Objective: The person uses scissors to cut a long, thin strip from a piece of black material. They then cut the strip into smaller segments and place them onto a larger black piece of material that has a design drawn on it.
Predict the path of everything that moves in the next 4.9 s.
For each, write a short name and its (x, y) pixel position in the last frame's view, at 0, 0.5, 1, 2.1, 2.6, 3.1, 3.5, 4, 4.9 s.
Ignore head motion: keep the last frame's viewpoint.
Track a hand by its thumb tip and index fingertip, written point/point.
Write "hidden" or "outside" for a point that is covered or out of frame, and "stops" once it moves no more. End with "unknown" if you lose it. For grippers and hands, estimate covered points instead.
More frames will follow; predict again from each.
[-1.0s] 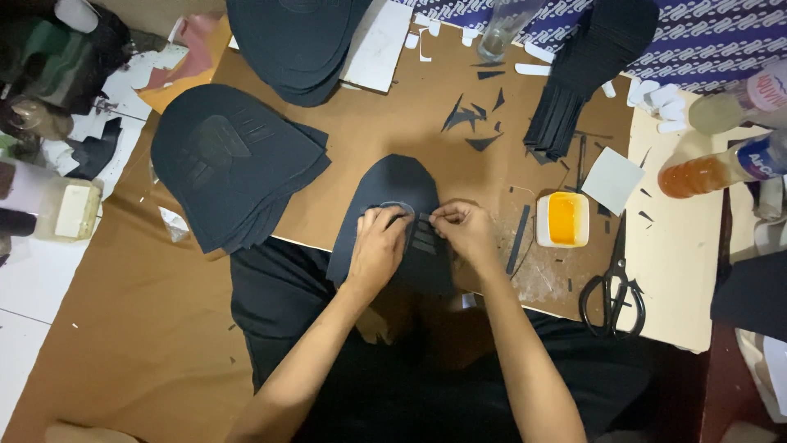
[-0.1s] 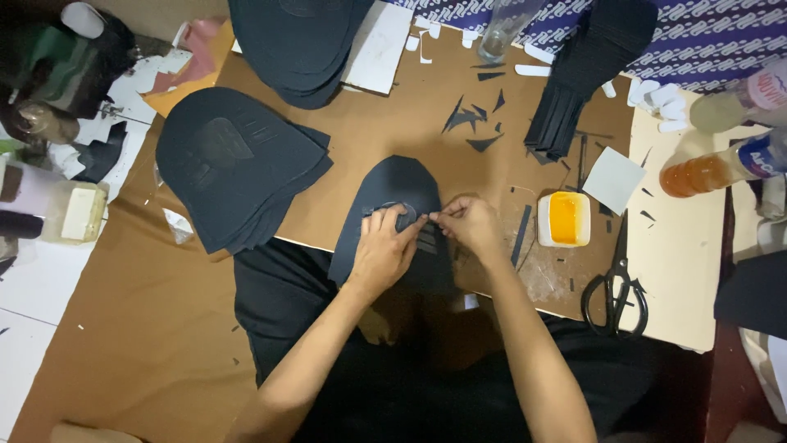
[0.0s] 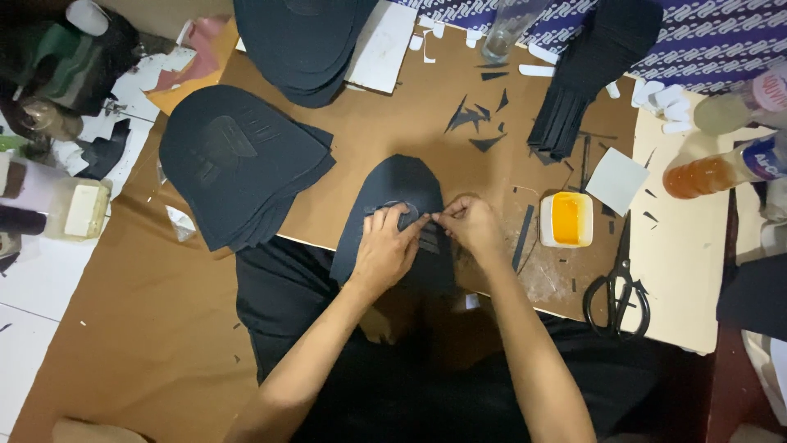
black fabric panel with drawn design: (396, 221) (396, 221) (396, 221) (386, 228) (345, 227) (409, 204) stops
long thin black strip: (523, 237) (523, 237) (523, 237) (523, 237) (523, 237) (523, 237) (509, 235) (489, 280) (460, 278)
left hand: (415, 236)/(428, 217) (418, 239)/(428, 216) (423, 255)/(428, 232) (352, 259)/(321, 259) (314, 231)/(307, 219) (436, 177)/(453, 149) (471, 270)/(472, 254) (492, 278)/(492, 285) (452, 244)/(479, 254)
right hand: (438, 217)/(444, 218) (444, 209)/(456, 213) (427, 211)/(445, 228) (383, 211)/(407, 163) (471, 256)/(482, 242) (511, 260)/(521, 260) (512, 267)/(513, 274) (572, 308)/(581, 305) (632, 315)/(651, 302)

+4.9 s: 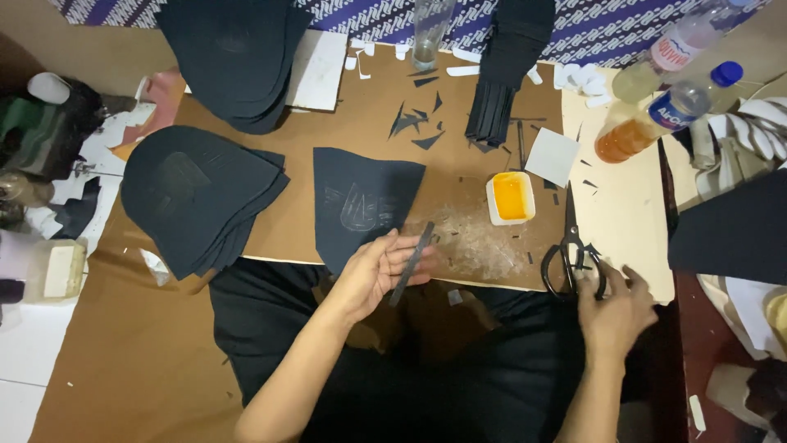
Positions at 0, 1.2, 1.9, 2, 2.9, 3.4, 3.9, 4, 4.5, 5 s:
long thin black strip: (412, 263) (411, 252) (446, 246) (448, 246) (454, 240) (432, 240) (441, 244) (443, 242) stops
black scissors: (573, 244) (471, 330) (475, 318) (477, 316) (492, 316) (473, 315) (454, 322) (456, 317) stops
left hand: (396, 231)/(427, 239) (419, 258)/(423, 262) (451, 246)/(450, 258) (455, 246)/(452, 258) (460, 239)/(461, 254) (427, 243)/(428, 252) (435, 246)/(436, 255) (436, 247)/(442, 250) (445, 245)/(445, 252) (445, 242)/(446, 251)
right hand: (586, 277)/(602, 262) (463, 356)/(459, 349) (475, 339)/(470, 341) (471, 334)/(470, 344) (484, 332)/(480, 331) (465, 333)/(459, 341) (446, 340)/(444, 348) (448, 333)/(447, 344) (445, 325)/(447, 342) (445, 322)/(448, 340)

